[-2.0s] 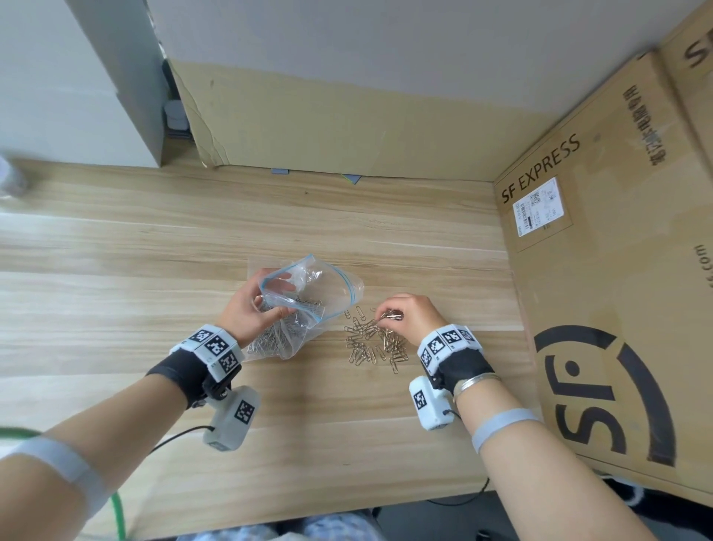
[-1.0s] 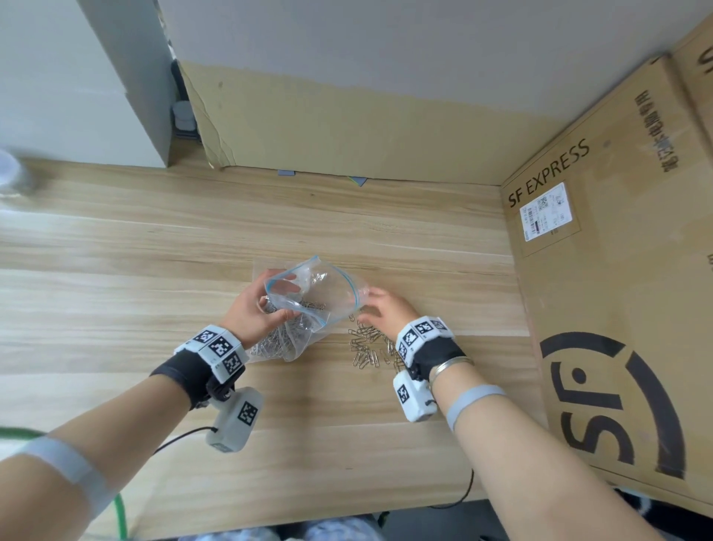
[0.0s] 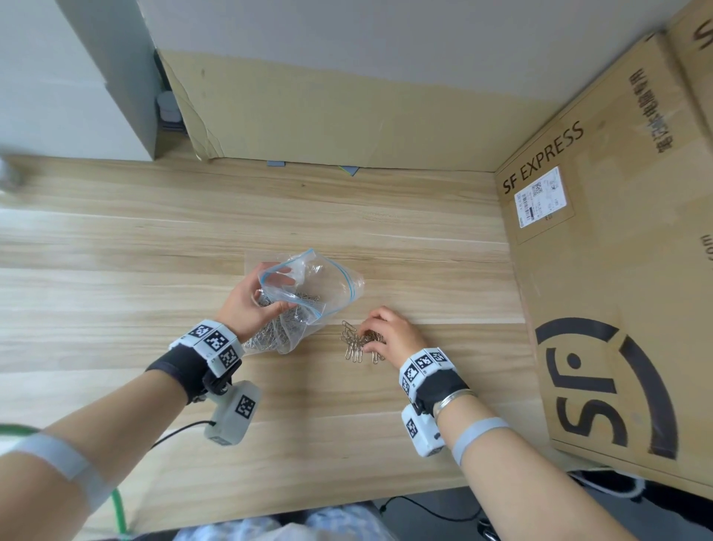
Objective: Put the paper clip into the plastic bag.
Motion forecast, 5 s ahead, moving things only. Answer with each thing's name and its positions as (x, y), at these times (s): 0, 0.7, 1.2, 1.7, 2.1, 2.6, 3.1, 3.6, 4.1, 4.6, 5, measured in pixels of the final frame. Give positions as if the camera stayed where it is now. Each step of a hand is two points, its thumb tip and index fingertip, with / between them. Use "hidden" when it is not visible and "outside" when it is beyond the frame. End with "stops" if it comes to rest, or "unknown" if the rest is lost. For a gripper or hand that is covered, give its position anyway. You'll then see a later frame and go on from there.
right hand: (365, 351)/(360, 335) (384, 317)/(376, 314) (313, 296)/(304, 289) (389, 349)/(390, 350) (372, 331)/(376, 313) (346, 354)/(347, 331) (364, 334)/(357, 335) (321, 284)/(315, 283) (385, 284)/(387, 293) (347, 338)/(375, 334) (368, 329)/(365, 323)

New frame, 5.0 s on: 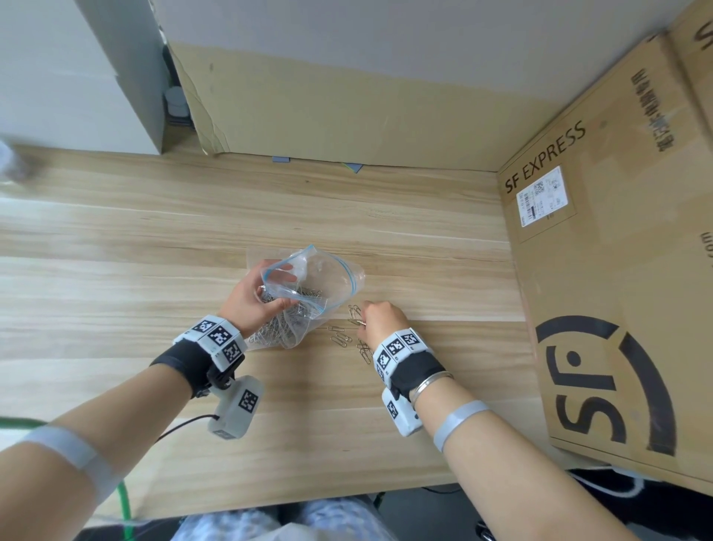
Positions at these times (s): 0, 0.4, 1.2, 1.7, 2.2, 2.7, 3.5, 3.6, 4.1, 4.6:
right hand: (370, 324)/(367, 318) (366, 331)/(368, 327) (361, 253)/(359, 253) (353, 357)/(343, 318) (368, 349)/(365, 340) (376, 332)/(364, 333) (357, 268)/(357, 262) (371, 291)/(372, 279) (366, 344)/(362, 330) (369, 339)/(367, 334)

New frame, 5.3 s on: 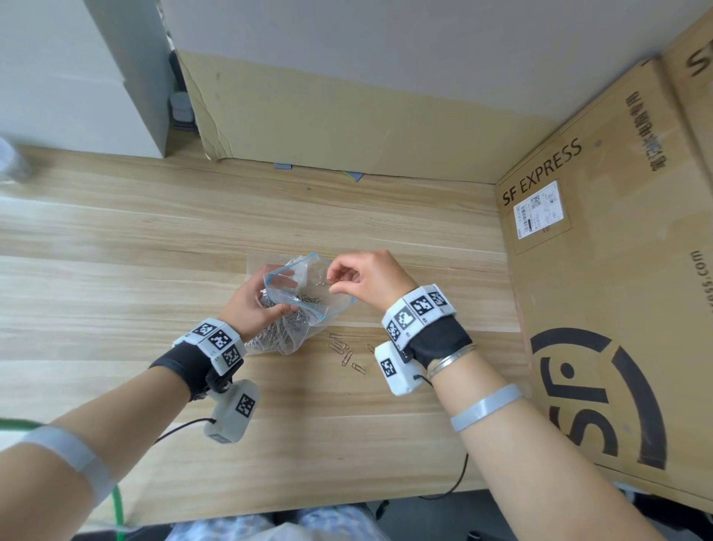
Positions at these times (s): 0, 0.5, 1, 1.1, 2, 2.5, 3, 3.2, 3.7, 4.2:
bunch of silver paper clips: (345, 351) (345, 351) (344, 347) (341, 348) (354, 364) (354, 364) (354, 363) (349, 360) (351, 361) (365, 345)
right hand: (331, 292)/(330, 281) (378, 344)/(378, 340) (332, 363)/(336, 329) (332, 355)/(336, 333) (368, 323)/(363, 323) (353, 278)/(352, 276) (363, 377)/(345, 348) (352, 369)/(344, 356) (356, 355)/(360, 349) (371, 347)/(368, 340)

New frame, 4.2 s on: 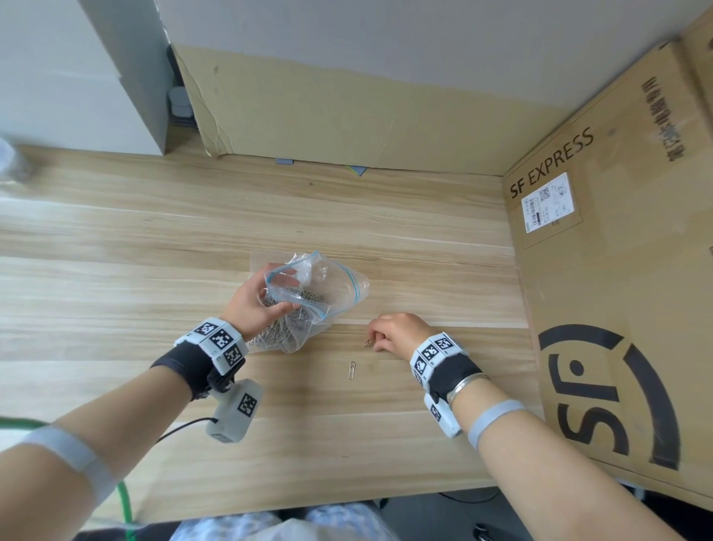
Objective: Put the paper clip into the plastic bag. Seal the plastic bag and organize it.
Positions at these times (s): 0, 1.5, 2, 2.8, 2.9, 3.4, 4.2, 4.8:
clear zip plastic bag with blue seal: (306, 301) (296, 303) (301, 301) (335, 268) (347, 259) (350, 261) (346, 260) (344, 261)
left hand: (297, 305)/(297, 275) (300, 308)/(296, 273) (299, 306)/(295, 271) (307, 216)/(297, 186) (314, 214)/(320, 213) (331, 242)/(328, 238) (328, 237)/(314, 237) (325, 233)/(323, 236)
right hand: (375, 345)/(372, 338) (319, 292)/(319, 286) (346, 283)/(357, 291) (376, 241)/(338, 227) (390, 228)/(349, 222) (332, 239)/(335, 234) (327, 237)/(329, 228) (326, 233)/(328, 233)

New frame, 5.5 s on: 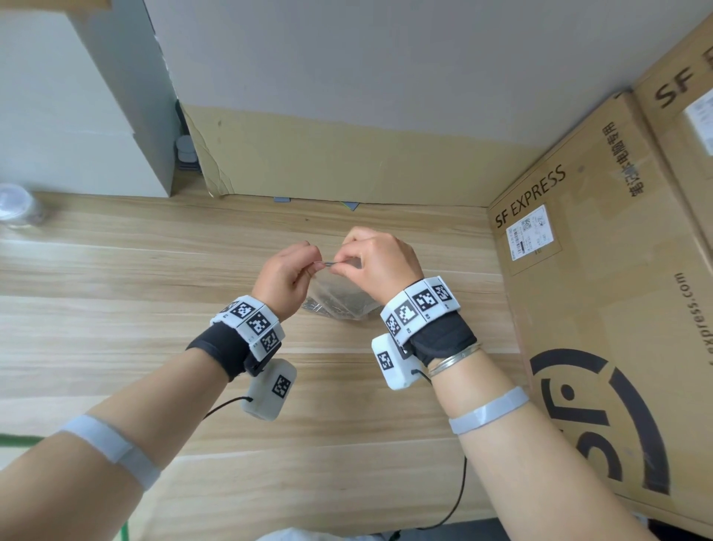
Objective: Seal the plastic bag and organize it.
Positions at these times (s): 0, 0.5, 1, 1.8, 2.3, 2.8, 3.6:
clear zip plastic bag with blue seal: (339, 292) (348, 284) (351, 283) (347, 266) (342, 288) (346, 288) (353, 225)
left hand: (318, 258)/(314, 270) (308, 248)/(304, 265) (307, 244)/(302, 261) (309, 264)/(301, 234) (313, 273)/(306, 251) (308, 268)/(302, 276) (318, 204)/(315, 210)
right hand: (328, 265)/(335, 268) (383, 262)/(388, 264) (410, 264)/(413, 266) (395, 266)/(393, 265) (389, 276)/(382, 268) (381, 279)/(377, 282) (387, 216)/(385, 220)

